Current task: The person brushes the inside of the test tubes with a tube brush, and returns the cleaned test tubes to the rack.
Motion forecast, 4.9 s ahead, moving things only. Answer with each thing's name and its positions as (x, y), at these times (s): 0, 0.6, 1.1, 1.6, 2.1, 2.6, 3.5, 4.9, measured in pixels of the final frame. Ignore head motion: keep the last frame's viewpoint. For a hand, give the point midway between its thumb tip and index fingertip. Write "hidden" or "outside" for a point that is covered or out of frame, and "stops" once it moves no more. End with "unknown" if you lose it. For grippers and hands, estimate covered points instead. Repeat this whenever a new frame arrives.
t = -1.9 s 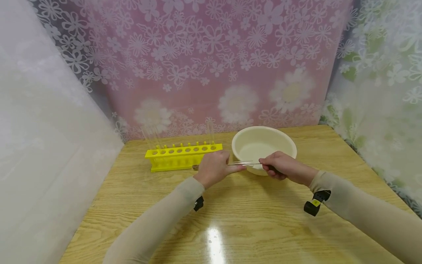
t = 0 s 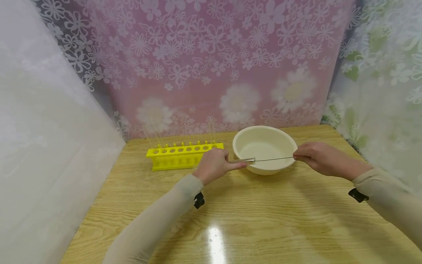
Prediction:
wire tube brush with brown bristles: (268, 160) (276, 156) (272, 156) (263, 161) (246, 164) (249, 164) (266, 160) (241, 166)
right hand: (298, 159) (305, 155) (300, 156) (291, 161) (267, 166) (272, 165) (295, 158) (268, 171)

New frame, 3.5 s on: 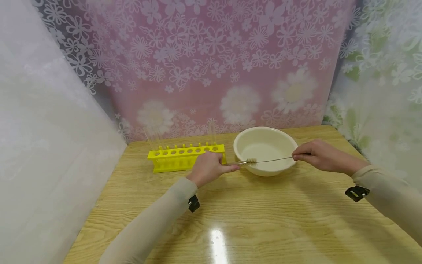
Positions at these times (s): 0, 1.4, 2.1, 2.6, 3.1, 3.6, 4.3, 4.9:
wire tube brush with brown bristles: (267, 161) (242, 167) (247, 168) (273, 160) (294, 147) (296, 147) stops
clear glass test tube: (218, 165) (229, 168) (230, 169) (215, 164) (210, 163) (216, 159) (223, 155) (228, 153)
left hand: (232, 169) (241, 171) (241, 172) (230, 168) (226, 165) (234, 162) (239, 161) (243, 159)
right hand: (296, 159) (269, 172) (272, 171) (304, 159) (332, 146) stops

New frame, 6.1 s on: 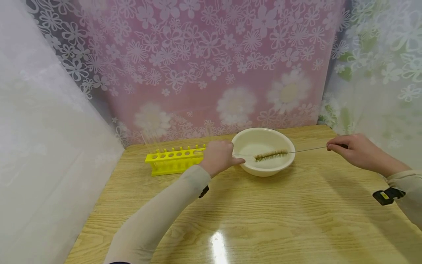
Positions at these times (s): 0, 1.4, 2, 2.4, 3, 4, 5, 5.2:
wire tube brush with brown bristles: (297, 151) (293, 147) (293, 149) (292, 149) (293, 150) (288, 147) (279, 148) (279, 150)
clear glass test tube: (224, 154) (196, 132) (188, 129) (189, 130) (194, 130) (193, 135) (189, 134) (189, 134)
left hand: (241, 160) (203, 136) (198, 129) (200, 128) (204, 129) (209, 144) (201, 147) (197, 151)
right hand: (331, 146) (328, 144) (328, 145) (327, 145) (328, 147) (319, 142) (303, 144) (302, 146)

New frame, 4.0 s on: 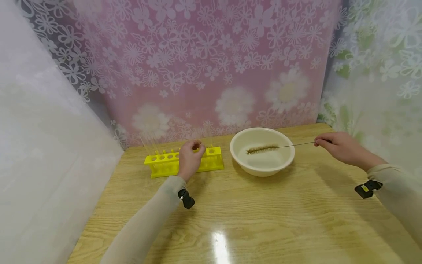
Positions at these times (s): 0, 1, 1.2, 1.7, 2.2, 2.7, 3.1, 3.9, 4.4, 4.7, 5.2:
wire tube brush with brown bristles: (288, 146) (278, 148) (278, 149) (274, 150) (274, 151) (275, 153) (276, 152) (280, 148) stops
left hand: (208, 144) (200, 148) (196, 152) (183, 155) (180, 158) (169, 155) (167, 154) (163, 152) (163, 152) (164, 152) (166, 150)
right hand: (318, 141) (302, 144) (301, 145) (296, 147) (298, 147) (301, 150) (303, 148) (308, 144) (309, 142) stops

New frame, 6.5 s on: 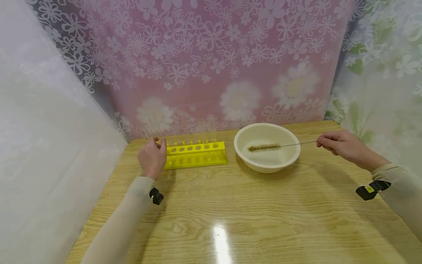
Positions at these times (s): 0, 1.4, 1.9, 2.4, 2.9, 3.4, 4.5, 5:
wire tube brush with brown bristles: (289, 145) (289, 144) (288, 145) (287, 143) (288, 141) (287, 142) (256, 152) (242, 155)
clear glass test tube: (156, 128) (183, 137) (198, 149) (208, 153) (217, 152) (218, 154) (226, 157) (232, 158)
left hand: (167, 139) (196, 141) (211, 155) (220, 156) (229, 156) (231, 157) (239, 160) (245, 160)
right hand: (321, 141) (322, 140) (322, 139) (321, 137) (322, 136) (319, 136) (283, 147) (268, 152)

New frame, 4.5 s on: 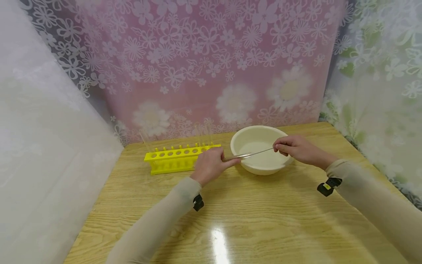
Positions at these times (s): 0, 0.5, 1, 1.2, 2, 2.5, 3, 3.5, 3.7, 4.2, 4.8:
wire tube brush with brown bristles: (252, 154) (239, 157) (240, 156) (240, 156) (241, 157) (241, 157) (240, 159) (241, 159) (239, 159) stops
right hand: (278, 148) (264, 153) (267, 153) (267, 152) (271, 157) (269, 157) (270, 162) (272, 156) (268, 157) stops

